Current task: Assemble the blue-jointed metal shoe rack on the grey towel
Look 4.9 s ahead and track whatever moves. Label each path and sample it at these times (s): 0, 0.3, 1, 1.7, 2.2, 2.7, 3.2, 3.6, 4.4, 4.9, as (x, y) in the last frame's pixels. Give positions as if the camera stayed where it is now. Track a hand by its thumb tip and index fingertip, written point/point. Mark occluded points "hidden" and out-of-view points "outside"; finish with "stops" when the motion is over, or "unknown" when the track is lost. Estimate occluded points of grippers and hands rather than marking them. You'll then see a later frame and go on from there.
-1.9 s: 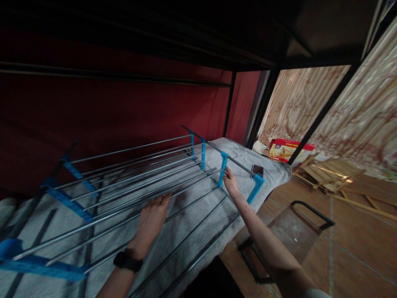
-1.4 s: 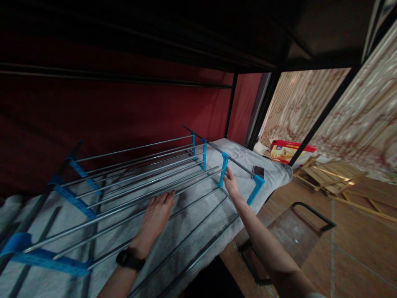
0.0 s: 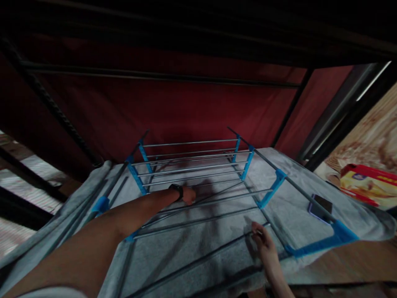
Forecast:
blue-jointed metal shoe rack: (202, 195) (202, 195) (202, 195) (202, 195) (203, 184) (203, 182) (203, 183) (197, 209) stops
metal rod: (192, 203) (196, 200) (170, 149) (186, 192) (191, 191) (193, 194) (195, 195) (199, 197) stops
left hand: (195, 206)/(191, 204) (194, 205)/(195, 206) (188, 156)/(192, 155) (193, 196)/(196, 189) (197, 195)/(201, 188) (199, 197)/(202, 190) (201, 198)/(203, 191) (202, 204)/(208, 196) (197, 247)/(207, 227) (90, 235)/(94, 219)
right hand: (253, 232)/(252, 226) (243, 244)/(237, 235) (243, 246)/(236, 234) (276, 206)/(277, 191) (274, 189)/(275, 174) (273, 188)/(275, 173) (271, 195)/(276, 180) (221, 193)/(208, 188) (145, 209)/(142, 210) (145, 209)/(139, 207)

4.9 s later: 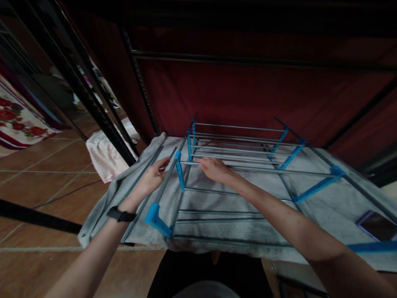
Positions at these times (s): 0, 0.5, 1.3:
left hand: (173, 169)/(172, 162) (185, 164)/(183, 167) (187, 165)/(185, 168)

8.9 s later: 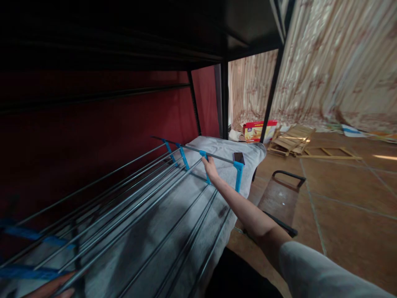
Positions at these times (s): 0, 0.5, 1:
blue-jointed metal shoe rack: (146, 207) (146, 234) (146, 234)
right hand: (203, 157)/(202, 155) (206, 168)/(208, 163) (138, 219)/(139, 220)

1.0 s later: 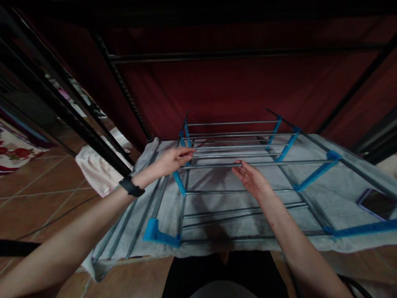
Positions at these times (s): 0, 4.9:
right hand: (242, 162)/(240, 163) (258, 161)/(257, 165)

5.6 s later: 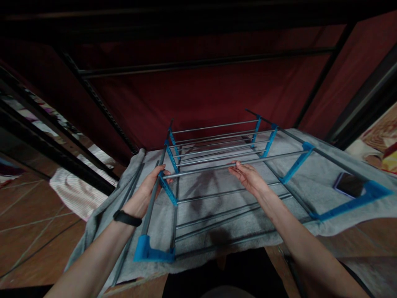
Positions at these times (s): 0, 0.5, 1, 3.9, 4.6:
metal rod: (230, 166) (228, 165) (227, 165) (223, 171) (223, 171)
metal rod: (239, 238) (239, 238) (239, 238) (239, 238) (229, 242)
left hand: (166, 166)/(167, 171) (167, 166)/(168, 173) (167, 166)/(168, 174) (173, 254)/(169, 244) (169, 256)/(169, 247)
right hand: (237, 164)/(238, 168) (237, 164)/(238, 169) (237, 164)/(237, 168) (288, 243)/(283, 233) (216, 248)/(210, 243)

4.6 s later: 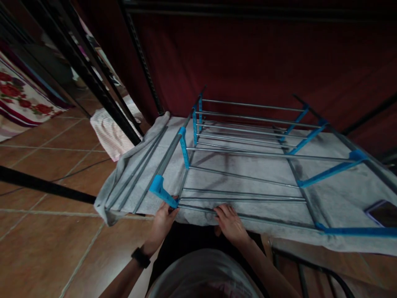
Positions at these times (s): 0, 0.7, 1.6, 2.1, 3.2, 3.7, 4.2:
blue-jointed metal shoe rack: (245, 161) (243, 162) (244, 161) (242, 162) (239, 154) (243, 151) (243, 151)
pair of metal rods: (239, 195) (239, 195) (239, 195) (239, 195) (227, 183) (216, 181) (195, 184)
right hand: (218, 217)/(213, 211) (220, 216)/(214, 214) (220, 217)/(214, 214) (219, 216)/(213, 213) (224, 187)/(220, 185) (203, 183)/(202, 183) (186, 187)/(184, 183)

